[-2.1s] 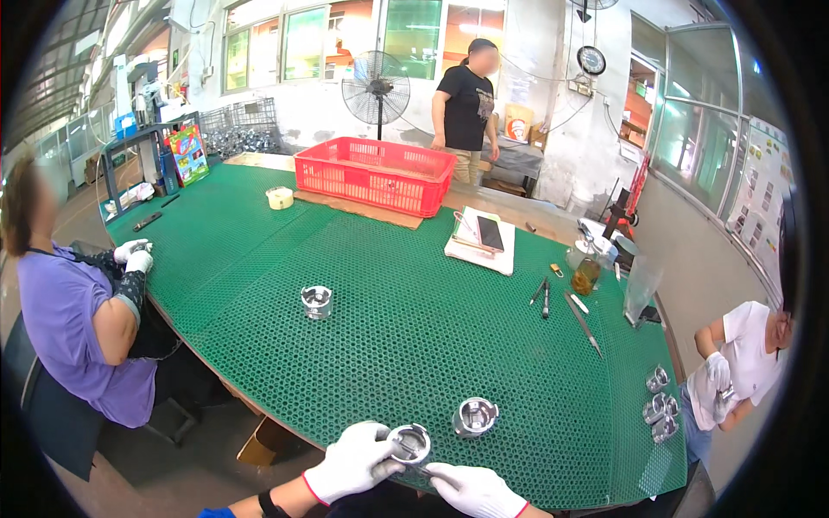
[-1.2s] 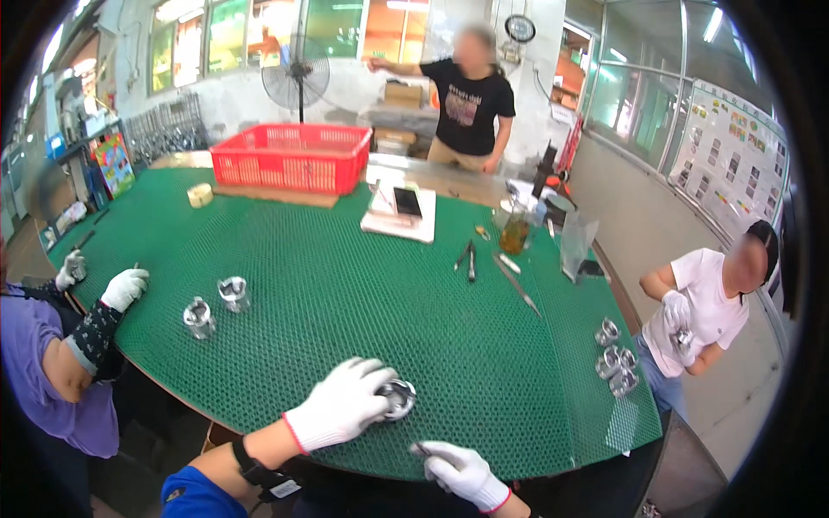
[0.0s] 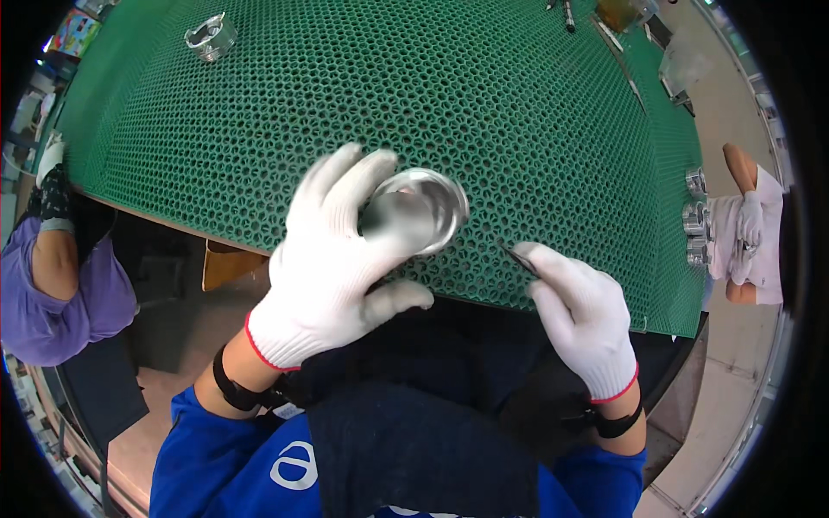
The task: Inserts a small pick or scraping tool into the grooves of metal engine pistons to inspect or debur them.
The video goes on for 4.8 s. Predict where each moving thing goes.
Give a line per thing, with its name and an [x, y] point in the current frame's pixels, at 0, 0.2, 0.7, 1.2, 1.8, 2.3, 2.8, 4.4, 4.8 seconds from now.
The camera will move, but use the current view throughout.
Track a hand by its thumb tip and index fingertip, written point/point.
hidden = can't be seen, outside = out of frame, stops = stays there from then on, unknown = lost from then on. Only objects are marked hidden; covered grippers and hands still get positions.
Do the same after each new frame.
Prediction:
silver metal piston: [418, 211] [401, 221] [405, 216] [201, 102] [201, 102] [201, 102] [201, 102] hidden hidden
silver metal piston: [696, 181] [696, 181] [696, 181] [696, 181] [696, 181] hidden hidden [681, 162] [639, 180]
left hand: [421, 296]/[419, 222] [396, 284]/[398, 232] [401, 272]/[393, 241] [272, 179]/[235, 116] [333, 215]/[338, 174] [355, 216]/[359, 184] [361, 227]/[357, 195] outside [420, 201]/[478, 163]
right hand: [532, 286]/[522, 248] [524, 279]/[511, 246] [503, 269]/[493, 233] unknown

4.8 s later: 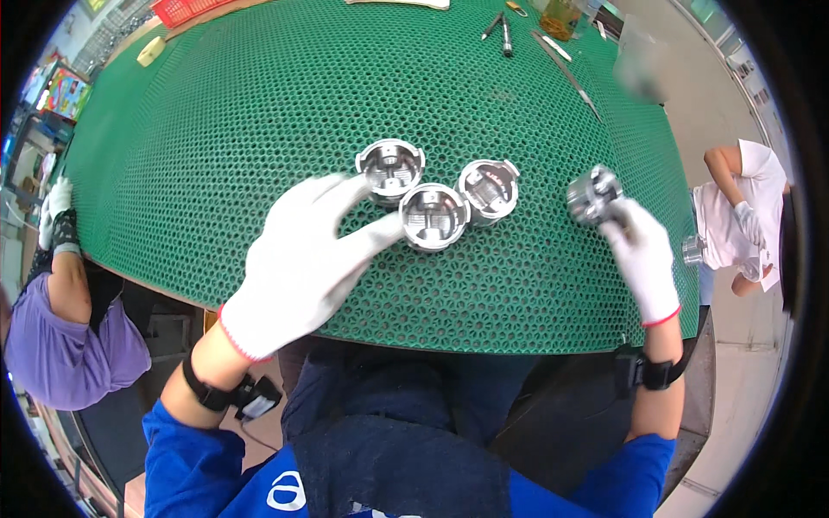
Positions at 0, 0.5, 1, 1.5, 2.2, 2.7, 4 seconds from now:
silver metal piston: [433, 216] [346, 301] [359, 301] [361, 280] [341, 279] [162, 167] [162, 167]
silver metal piston: [390, 170] [390, 170] [390, 170] [390, 170] [390, 170] [390, 170] [362, 292]
silver metal piston: [593, 196] [545, 221] stops
thin metal scraping tool: hidden [454, 308] [393, 334] [563, 297] [375, 311] [485, 301] [401, 315]
left hand: [356, 263]/[395, 224] [357, 346]/[338, 305] [364, 345]/[350, 318] [372, 342]/[349, 280] [348, 318]/[333, 300] [217, 198]/[198, 145] [360, 334]/[352, 308]
right hand: [605, 225]/[610, 209] [485, 324]/[451, 301] [426, 353]/[405, 328] [581, 281]/[531, 264] [408, 338]/[386, 306] [490, 326]/[476, 295] [432, 342]/[411, 310]

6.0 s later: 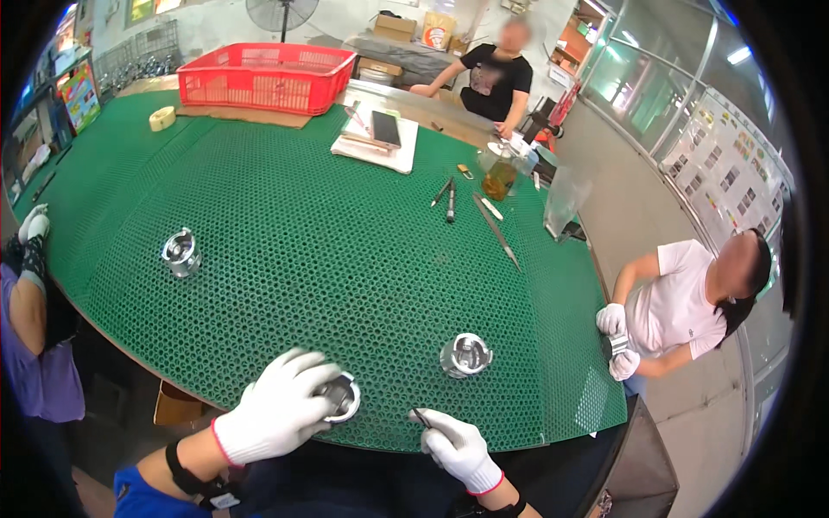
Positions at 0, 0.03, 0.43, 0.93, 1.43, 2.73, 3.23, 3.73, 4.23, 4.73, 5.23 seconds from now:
silver metal piston: [335, 396] [328, 404] [323, 395] [325, 392] [323, 380] [169, 257] stops
silver metal piston: [465, 355] [465, 355] [465, 355] [465, 355] [465, 355] [317, 388] [317, 389] [315, 384] [314, 380] [237, 329] [189, 282]
thin metal scraping tool: [422, 420] [419, 420] [365, 393] [396, 410] [360, 377] [376, 396] [334, 416] [378, 406] [334, 411] [432, 327] [439, 348]
left hand: [325, 430]/[337, 406] [321, 432]/[329, 408] [321, 430]/[311, 410] [323, 432]/[314, 389] [320, 414]/[315, 395] [308, 423]/[310, 398] [317, 428]/[309, 402] [309, 419]/[307, 396] [315, 414]/[307, 397] [233, 358]/[224, 337] [329, 492]/[349, 438]
right hand: [424, 430]/[412, 410] [421, 431]/[409, 410] [387, 411]/[378, 395] [414, 430]/[398, 403] [383, 398]/[377, 381] [398, 414]/[381, 386] [365, 439]/[350, 412] [399, 422]/[383, 397] [358, 434]/[344, 409] [417, 381]/[419, 349] [351, 437]/[350, 378]

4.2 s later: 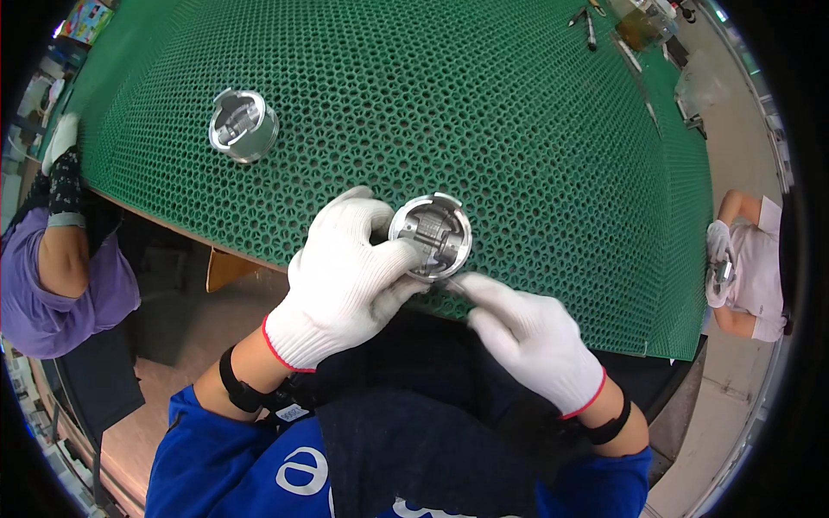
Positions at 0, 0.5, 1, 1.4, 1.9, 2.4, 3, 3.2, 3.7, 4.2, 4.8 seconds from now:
silver metal piston: [430, 237] [311, 161] [233, 104] [233, 104] [233, 104] [233, 104] [233, 104] [233, 104] [233, 104] hidden hidden
thin metal scraping tool: [453, 286] [587, 184] [594, 208] stops
pair of white work gloves: hidden hidden hidden hidden hidden hidden [432, 268] [436, 243] [545, 129] stops
left hand: [421, 284]/[416, 262] [304, 203]/[292, 176] [441, 425]/[501, 357] outside [397, 364]/[436, 245] [436, 395]/[432, 378] [442, 222]/[457, 214] [461, 165]/[470, 160] [697, 400]/[704, 392] unknown
right hand: [475, 318]/[460, 279] [545, 248]/[559, 208] [482, 335]/[523, 254] [541, 477]/[510, 482] [583, 403]/[572, 399] [536, 455]/[488, 472] unknown

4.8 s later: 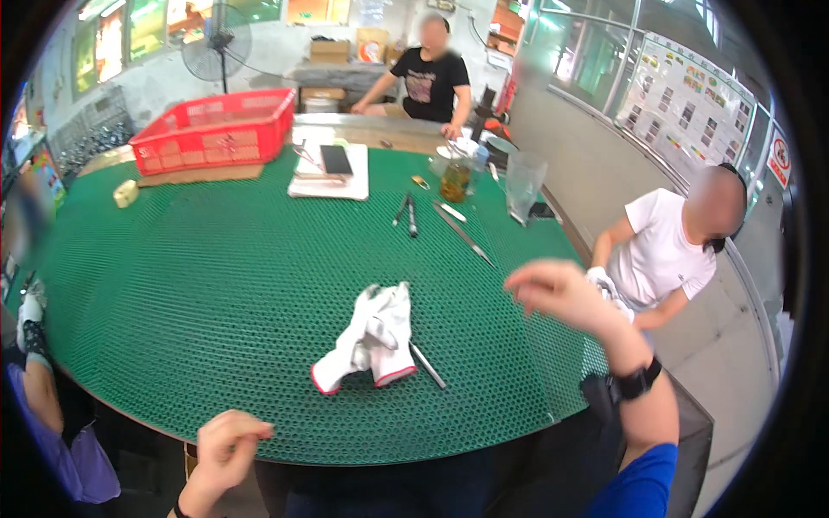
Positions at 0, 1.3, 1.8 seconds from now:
clear tea bottle with white lid: [456, 174] [457, 177] [417, 374]
left hand: [253, 431]/[268, 428] [241, 425]/[250, 416] [262, 416]/[258, 392]
right hand: [520, 294]/[507, 287] [487, 150]/[486, 151] [471, 391]/[464, 379]

